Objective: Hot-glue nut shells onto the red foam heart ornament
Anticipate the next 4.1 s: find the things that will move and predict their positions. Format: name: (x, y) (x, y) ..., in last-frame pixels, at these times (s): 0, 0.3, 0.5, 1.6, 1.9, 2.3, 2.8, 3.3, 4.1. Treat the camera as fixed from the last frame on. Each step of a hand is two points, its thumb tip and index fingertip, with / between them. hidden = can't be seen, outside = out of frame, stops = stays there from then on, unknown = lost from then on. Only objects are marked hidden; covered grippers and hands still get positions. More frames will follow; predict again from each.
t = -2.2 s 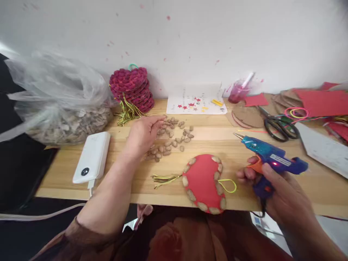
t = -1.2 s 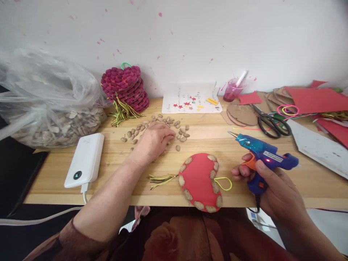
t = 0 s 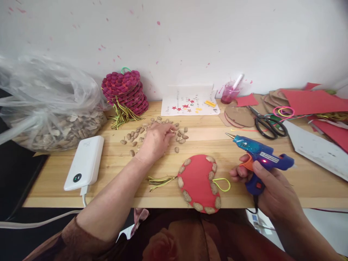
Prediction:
left hand: (171, 134)/(175, 132) (174, 133)/(177, 135) (172, 132)/(174, 134) (162, 135)/(166, 135) (167, 133)/(164, 135) (159, 125)/(163, 125) (162, 124)/(161, 130) (147, 119)/(150, 115) (154, 143)/(162, 144)

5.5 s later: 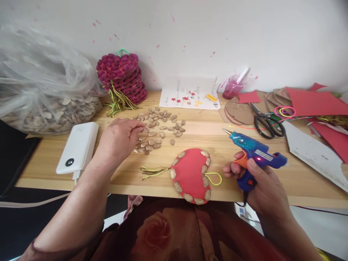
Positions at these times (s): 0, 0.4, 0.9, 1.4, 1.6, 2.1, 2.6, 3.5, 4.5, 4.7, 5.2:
left hand: (139, 128)/(145, 128) (138, 128)/(141, 129) (130, 124)/(134, 123) (144, 130)/(147, 132) (152, 132)/(155, 134) (148, 130)/(151, 132) (149, 132)/(150, 133) (190, 150)/(187, 152) (182, 145)/(185, 146) (189, 149)/(190, 150) (178, 141)/(180, 142)

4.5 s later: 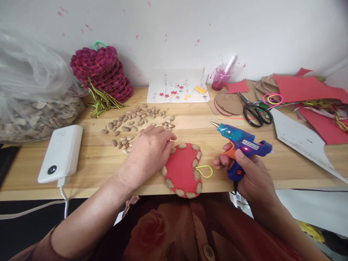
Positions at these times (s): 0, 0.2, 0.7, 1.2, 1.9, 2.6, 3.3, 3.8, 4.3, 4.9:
left hand: (171, 141)/(175, 142) (178, 144)/(180, 145) (167, 137)/(169, 138) (157, 137)/(162, 138) (179, 145)/(177, 145) (184, 145)/(184, 146) (151, 127)/(149, 134) (108, 118)/(114, 113) (118, 121)/(119, 122) (139, 124)/(139, 125)

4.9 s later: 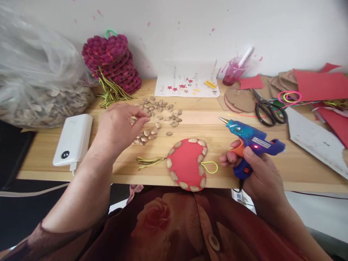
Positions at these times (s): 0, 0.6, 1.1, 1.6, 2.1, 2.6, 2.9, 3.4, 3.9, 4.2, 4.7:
blue hot glue gun: (252, 138) (251, 140) (249, 138) (249, 140) (244, 124) (240, 125) (239, 125) (238, 124) (236, 123) stops
tan nut shell: hidden hidden hidden (144, 141) (179, 144) (195, 140) (193, 139) (193, 139) (192, 138) (193, 138) hidden
left hand: (147, 117)/(147, 118) (141, 115)/(138, 115) (143, 123)/(141, 125) (139, 138)/(136, 144) (177, 142)/(175, 145) (191, 141)/(191, 141) (184, 135)/(184, 137) (181, 132)/(182, 135) (186, 138)/(187, 139) (191, 138)/(190, 138) (193, 138)/(189, 140)
right hand: (245, 147)/(236, 147) (244, 147)/(235, 147) (241, 146)/(233, 145) (240, 145)/(233, 145) (233, 127)/(227, 130) (228, 128)/(223, 131) (228, 129)/(223, 132) (227, 129)/(222, 132) (227, 129)/(222, 132) (226, 129)/(222, 131) (224, 130)/(221, 132)

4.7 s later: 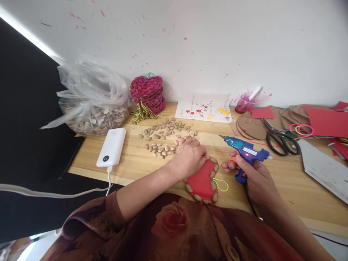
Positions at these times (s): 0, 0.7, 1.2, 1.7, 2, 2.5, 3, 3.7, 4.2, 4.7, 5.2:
left hand: (207, 158)/(203, 159) (181, 144)/(179, 145) (181, 141)/(182, 144) (194, 148)/(190, 149) (192, 146)/(197, 148) (191, 143)/(191, 146) (196, 149)/(195, 151) (203, 156)/(201, 157) (197, 152)/(196, 151) (169, 140)/(169, 142) (179, 147)/(179, 149)

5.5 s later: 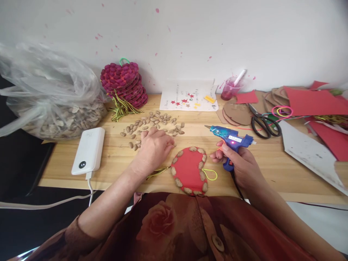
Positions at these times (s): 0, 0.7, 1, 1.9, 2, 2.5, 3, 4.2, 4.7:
blue hot glue gun: (230, 138) (230, 139) (230, 139) (230, 139) (230, 140) (231, 139) (230, 139) (235, 141) (250, 155)
tan nut shell: hidden (186, 149) (187, 150) (186, 150) (186, 150) (194, 148) (195, 148) hidden (194, 150)
left hand: (171, 143)/(171, 146) (183, 148)/(184, 150) (184, 148)/(185, 151) (177, 151)/(177, 148) (180, 151)/(178, 151) (191, 147)/(190, 149) (192, 147)/(190, 151) (192, 147)/(191, 150) (199, 154)/(192, 154)
right hand: (221, 144)/(220, 145) (222, 144)/(219, 146) (222, 144)/(219, 146) (221, 144)/(219, 146) (222, 144)/(219, 146) (221, 145)/(220, 148) (220, 145)/(218, 149) (225, 147)/(221, 146) (241, 161)/(232, 162)

